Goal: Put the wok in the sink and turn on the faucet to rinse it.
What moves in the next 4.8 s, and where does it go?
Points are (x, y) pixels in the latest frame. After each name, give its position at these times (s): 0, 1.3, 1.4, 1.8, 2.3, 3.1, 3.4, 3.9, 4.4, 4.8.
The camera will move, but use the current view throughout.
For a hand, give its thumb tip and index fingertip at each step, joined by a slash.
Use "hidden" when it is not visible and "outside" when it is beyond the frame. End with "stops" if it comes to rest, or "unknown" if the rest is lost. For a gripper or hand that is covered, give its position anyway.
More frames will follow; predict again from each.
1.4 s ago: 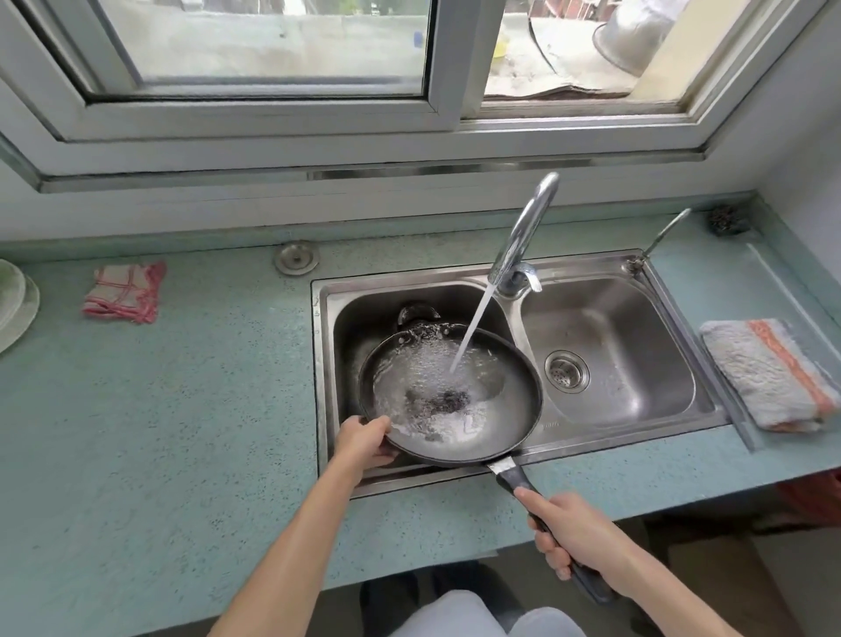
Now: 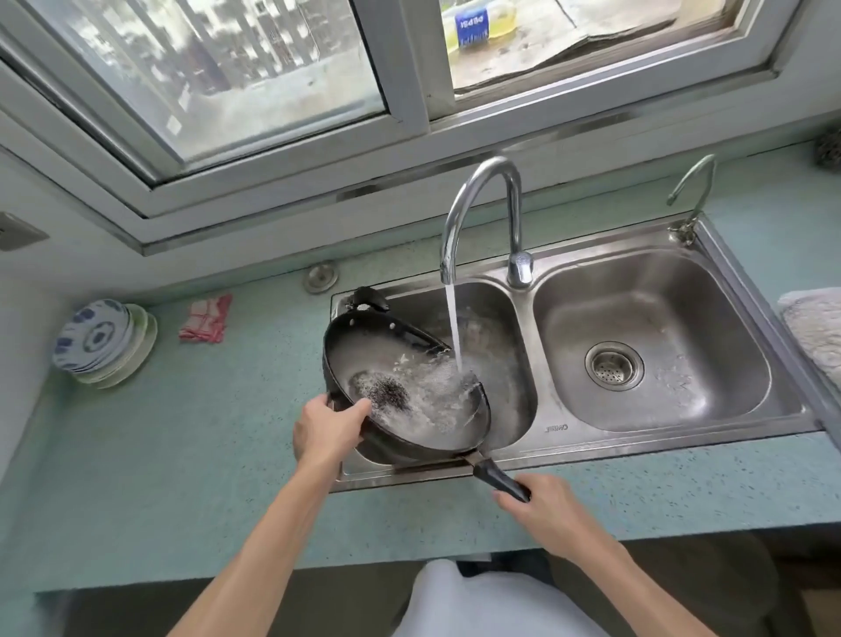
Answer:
black wok with long handle: (406, 387) (445, 395) (447, 400) (429, 399) (387, 395) (385, 343) (375, 331) (368, 323) (345, 337) (347, 330)
left hand: (365, 403)/(351, 408) (397, 449)/(389, 446) (403, 455)/(395, 453) (399, 464)/(398, 463) (341, 439)/(341, 431) (357, 386)/(330, 367) (358, 401)/(334, 385) (288, 386)/(278, 380) (271, 408)/(272, 408) (275, 400)/(272, 395)
right hand: (498, 493)/(527, 510) (509, 487)/(543, 495) (516, 487)/(543, 491) (499, 472)/(523, 487) (456, 492)/(487, 499) (477, 449)/(493, 452) (488, 403)/(497, 411) (494, 359)/(502, 365) (474, 348)/(481, 351) (478, 336)/(485, 338)

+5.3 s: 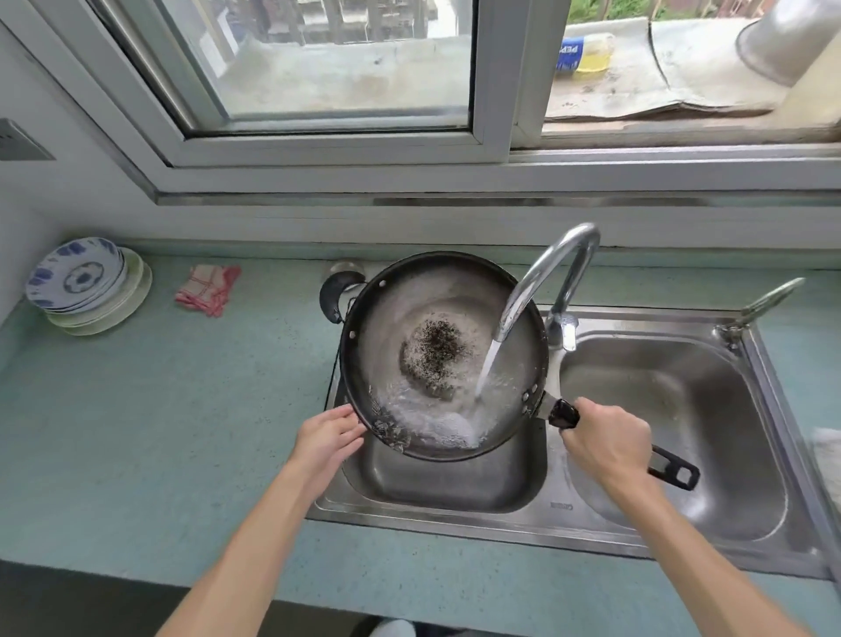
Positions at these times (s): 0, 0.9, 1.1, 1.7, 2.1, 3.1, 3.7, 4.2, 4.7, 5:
black wok with long handle: (443, 356) (430, 338) (411, 329) (381, 324) (427, 327) (500, 402) (432, 437) (413, 417) (410, 384) (414, 376)
left hand: (352, 431)/(350, 416) (364, 417)/(370, 404) (336, 414)/(342, 400) (293, 409)/(295, 400) (347, 401)/(347, 395) (440, 474)/(440, 469) (342, 418)/(340, 422) (329, 385)/(318, 387) (330, 323)/(313, 321) (337, 322)/(318, 320)
right hand: (580, 431)/(588, 437) (580, 401)/(589, 402) (554, 398)/(567, 399) (522, 371)/(528, 391) (560, 380)/(579, 402) (684, 404)/(670, 408) (578, 520)/(600, 521) (516, 515)/(541, 521) (488, 501)/(519, 511) (503, 480)/(525, 483)

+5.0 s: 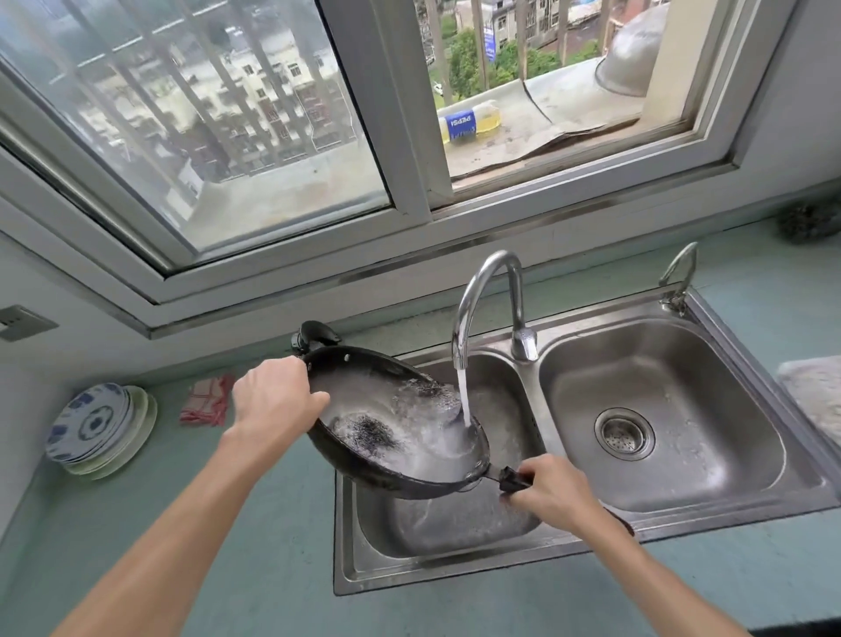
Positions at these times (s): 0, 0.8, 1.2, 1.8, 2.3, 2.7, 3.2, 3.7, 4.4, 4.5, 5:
black wok with long handle: (394, 422) (373, 398) (381, 381) (404, 437) (421, 455) (460, 444) (470, 446) (475, 440) (464, 446) (464, 445) (441, 445)
left hand: (313, 393)/(294, 394) (302, 391)/(281, 404) (309, 399)/(293, 403) (318, 376)/(317, 394) (321, 432)/(320, 419) (384, 469)/(391, 473) (437, 456)/(431, 440) (434, 457)/(413, 442) (416, 458)/(390, 476) (393, 450)/(400, 469) (356, 462)/(369, 456)
right hand: (506, 497)/(529, 495) (475, 445)/(497, 435) (482, 424)/(500, 417) (495, 503)/(533, 510) (508, 532)/(553, 543) (529, 527)/(573, 550) (535, 529)/(568, 548) (541, 501)/(580, 544) (533, 514)/(564, 561) (531, 511)/(567, 561) (514, 514)/(547, 557)

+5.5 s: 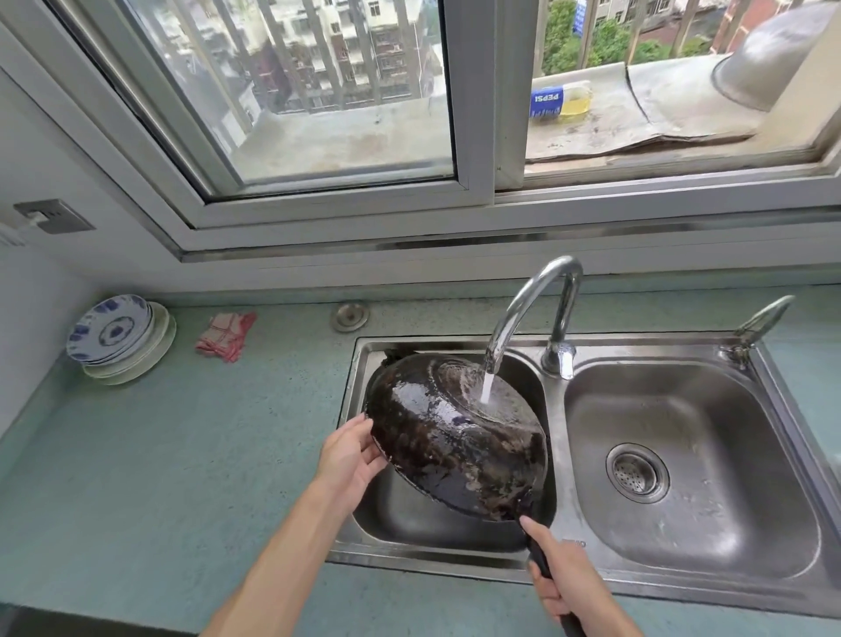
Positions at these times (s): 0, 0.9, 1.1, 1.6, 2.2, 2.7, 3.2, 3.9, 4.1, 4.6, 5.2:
black wok with long handle: (456, 436) (478, 422) (480, 425) (465, 445) (448, 443) (449, 450) (446, 454) (495, 448) (503, 446) (503, 446) (469, 412)
left hand: (375, 426)/(372, 416) (416, 442)/(433, 459) (411, 445)/(433, 466) (391, 454)/(426, 486) (373, 457)/(417, 485) (353, 461)/(389, 493) (338, 426)/(366, 442) (424, 372)/(447, 384) (439, 363)/(453, 376) (453, 355)/(445, 370) (400, 343)/(416, 351)
right hand: (512, 524)/(536, 577) (548, 501)/(577, 538) (547, 504)/(566, 543) (533, 513)/(582, 544) (514, 506)/(571, 539) (519, 510)/(558, 559) (520, 548)/(541, 578) (540, 553)/(558, 607) (547, 546)/(565, 597) (557, 522)/(569, 581) (554, 446)/(567, 499)

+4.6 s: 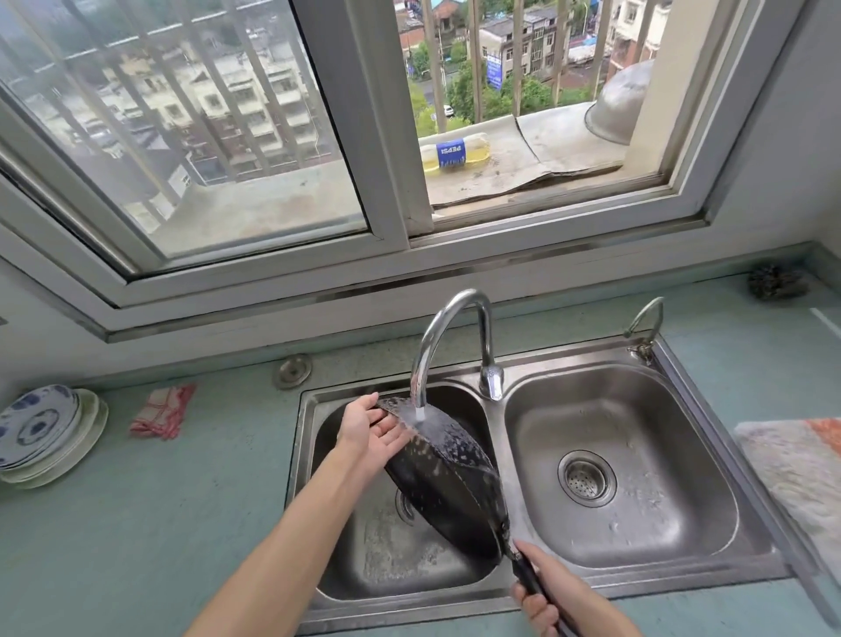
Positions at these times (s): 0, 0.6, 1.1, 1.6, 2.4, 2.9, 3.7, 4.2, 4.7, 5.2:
black wok with long handle: (444, 475) (406, 449) (406, 441) (411, 476) (456, 518) (400, 496) (304, 458) (306, 473) (312, 465) (317, 460)
left hand: (383, 396)/(382, 411) (329, 392)/(349, 397) (319, 432)/(332, 430) (330, 482)/(335, 475) (349, 540)/(364, 520) unknown
right hand: (506, 542)/(521, 600) (491, 466)/(510, 517) (492, 470)/(521, 510) (503, 527)/(519, 574) unknown

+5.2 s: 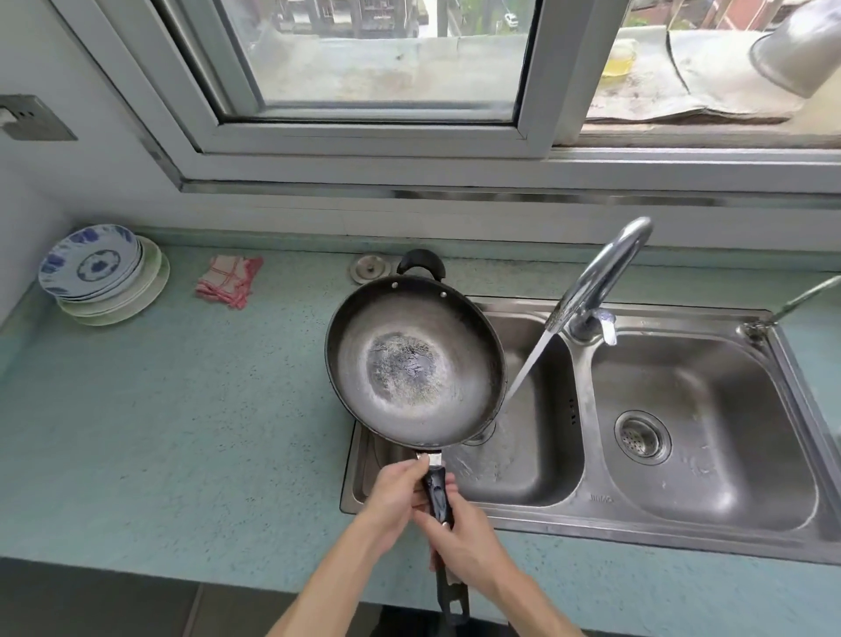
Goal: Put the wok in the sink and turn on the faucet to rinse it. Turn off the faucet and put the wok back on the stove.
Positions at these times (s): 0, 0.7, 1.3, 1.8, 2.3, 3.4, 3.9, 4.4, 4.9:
black wok with long handle: (415, 363) (416, 368) (424, 371) (433, 374) (448, 368) (448, 373) (261, 409) outside hidden
left hand: (429, 458)/(445, 471) (418, 462)/(438, 479) (433, 464)/(452, 481) (375, 417)/(350, 390) (414, 398)/(363, 365) (458, 418)/(409, 358) (179, 566)/(134, 500) outside unknown
right hand: (413, 513)/(421, 518) (599, 406)/(608, 343) (426, 560)/(435, 563) (455, 551)/(473, 561) (485, 568)/(505, 573) (436, 627)/(467, 619) outside unknown

